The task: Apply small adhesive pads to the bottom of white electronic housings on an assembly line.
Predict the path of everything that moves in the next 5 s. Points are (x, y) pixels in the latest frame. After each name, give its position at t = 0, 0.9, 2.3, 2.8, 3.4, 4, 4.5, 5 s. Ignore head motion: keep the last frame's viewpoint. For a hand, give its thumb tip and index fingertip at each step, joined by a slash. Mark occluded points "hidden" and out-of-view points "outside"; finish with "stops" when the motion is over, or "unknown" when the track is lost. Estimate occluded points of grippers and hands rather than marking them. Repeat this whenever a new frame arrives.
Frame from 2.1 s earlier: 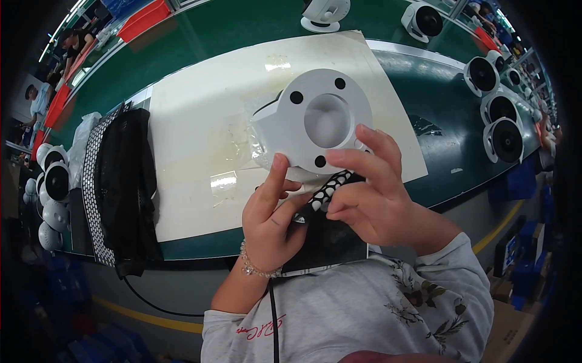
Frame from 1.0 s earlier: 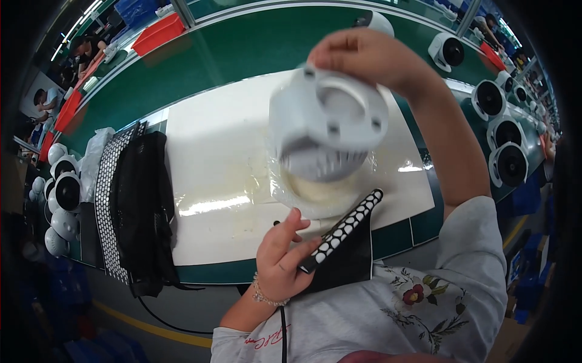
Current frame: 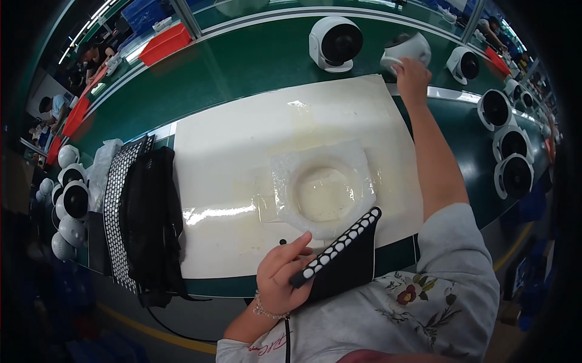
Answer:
white desk fan: (406, 54) (332, 180) (333, 181) (330, 181) (321, 191) (316, 190) (326, 184) (330, 183)
black adhesive pad sheet: (344, 260) (333, 275) (351, 267) (351, 265) (349, 267) (346, 270) stops
left hand: (312, 268)/(312, 258) (308, 269)/(299, 251) (328, 260)/(321, 252) stops
right hand: (396, 66)/(402, 61) (366, 257)/(377, 222) (367, 143)/(373, 72) (370, 163)/(340, 134) (330, 174)/(315, 122) (350, 188)/(326, 173) (353, 222)/(351, 218) (354, 249)/(354, 218)

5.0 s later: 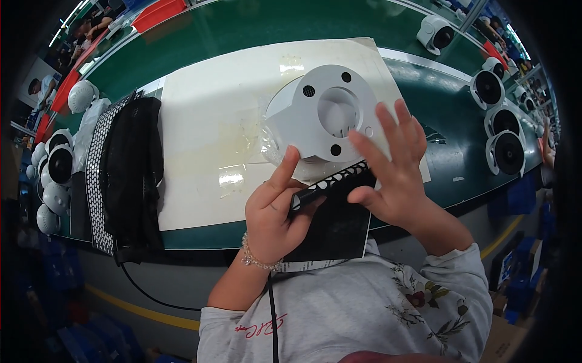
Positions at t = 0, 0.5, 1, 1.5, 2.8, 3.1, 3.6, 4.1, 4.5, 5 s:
white desk fan: (320, 116) (322, 116) (325, 121) (322, 123) (393, 8) stops
white desk fan: (486, 89) (486, 89) (486, 89) (486, 89) (486, 89) (479, 82) (340, 123) (321, 112) stops
black adhesive pad sheet: (334, 218) (330, 219) (337, 215) (338, 214) (327, 209) (332, 209) (346, 232) (321, 213) (321, 214) (318, 217)
left hand: (313, 198)/(303, 193) (309, 199)/(300, 193) (311, 200)/(297, 193) (313, 201)/(303, 190) (295, 214)/(277, 202) (298, 211)/(284, 203) (312, 235)/(314, 221) (288, 209)/(277, 195) (292, 209)/(280, 205) (296, 211)/(284, 207)
right hand: (346, 184)/(345, 149) (351, 189)/(351, 191) (385, 154)/(382, 142) (363, 97)/(360, 62) (461, 91)/(474, 96) (472, 87)/(475, 86) (314, 72)/(311, 78) (358, 201)/(372, 163) (361, 188)/(366, 163) (346, 205)/(357, 203)

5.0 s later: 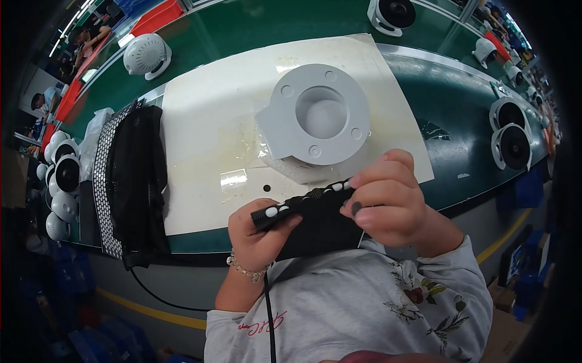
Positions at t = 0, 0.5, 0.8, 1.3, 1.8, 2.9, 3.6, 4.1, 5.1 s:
white desk fan: (315, 116) (315, 116) (311, 125) (309, 134) (298, 132) (306, 129) (313, 127) (321, 122) (321, 127)
black adhesive pad sheet: (316, 221) (334, 210) (336, 214) (332, 217) (337, 218) (334, 220) (332, 220) (335, 215) (336, 216)
left hand: (296, 215)/(284, 211) (306, 208)/(294, 200) (305, 213)/(296, 205) (302, 215)/(297, 207) (304, 217)/(304, 205) (310, 206)/(298, 200) (310, 205)/(297, 196) (307, 206)/(297, 199) (304, 207)/(295, 202)
right hand: (344, 209)/(352, 208) (357, 86)/(359, 18) (344, 83)/(326, 19) (350, 101)/(315, 74) (316, 107)/(295, 42) (334, 162)/(335, 156) (342, 182)/(338, 156) (369, 160)/(376, 154) (377, 148)/(376, 117)

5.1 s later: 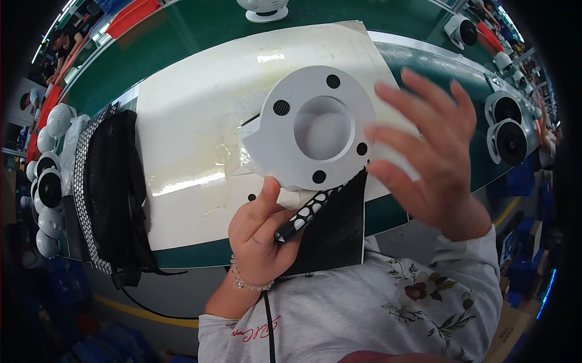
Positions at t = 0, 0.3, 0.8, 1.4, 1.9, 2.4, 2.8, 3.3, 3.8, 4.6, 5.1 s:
white desk fan: (312, 129) (314, 134) outside (445, 14) stops
white desk fan: (264, 7) (264, 7) (264, 7) (264, 7) outside (309, 121) (309, 119) (309, 119) (309, 119) (309, 122) (310, 129)
black adhesive pad sheet: (329, 227) (334, 226) (335, 227) (332, 224) (332, 222) (319, 224) (310, 232) (313, 229) (309, 229) (336, 223) (335, 222)
left hand: (295, 217)/(284, 214) (299, 229)/(285, 224) (298, 245)/(295, 235) (298, 246)/(294, 231) (302, 231)/(285, 225) (287, 232)/(274, 230) (287, 231)/(270, 212) (281, 224)/(271, 227) (283, 225)/(273, 226) (297, 220)/(300, 210) (297, 225)/(300, 213)
right hand: (378, 158)/(379, 123) (306, 117)/(288, 79) (344, 6)/(354, 3) (315, 31)/(320, 25) outside (339, 99)/(335, 73) (347, 210)/(365, 167) (353, 203)/(368, 188) (345, 217)/(361, 220) (345, 74)/outside (346, 78)/outside

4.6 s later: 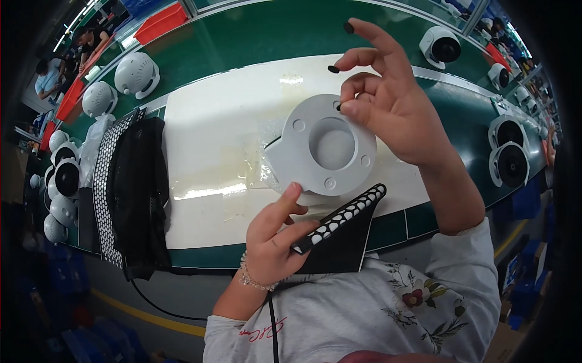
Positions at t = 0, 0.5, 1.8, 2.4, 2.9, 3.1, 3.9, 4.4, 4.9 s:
right hand: (353, 107)/(358, 24) (354, 110)/(345, 34) (343, 194)/(344, 184) (343, 223)/(344, 185) (350, 185)/(348, 179) (349, 188)/(345, 181) (365, 210)/(367, 207) (376, 168)/(375, 160) (386, 173)/(382, 147)

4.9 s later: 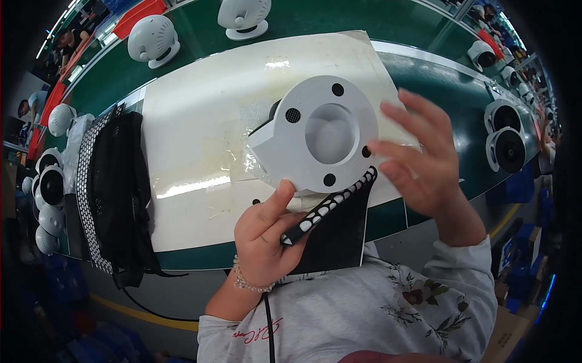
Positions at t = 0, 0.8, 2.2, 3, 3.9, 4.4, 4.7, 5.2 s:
white desk fan: (316, 135) outside (444, 30) stops
white desk fan: (244, 15) (244, 15) (308, 143) (312, 145) (312, 145) (312, 145) (310, 144) (307, 141)
black adhesive pad sheet: (334, 225) (331, 223) (320, 229) (316, 234) (309, 247) (338, 229) (335, 229) (333, 230)
left hand: (303, 227)/(297, 215) (301, 237)/(294, 223) (293, 232)/(285, 219) (286, 232)/(279, 225) (300, 238)/(287, 240) (308, 230)/(295, 224) (305, 227)/(295, 217) (305, 223)/(294, 214)
right hand: (385, 161)/(380, 132) (345, 19)/(350, 16) (340, 105)/(333, 98) (362, 204)/(371, 184) (341, 231)/(353, 244) (372, 109)/(396, 28) (357, 104)/(362, 24) (346, 113)/(374, 41)

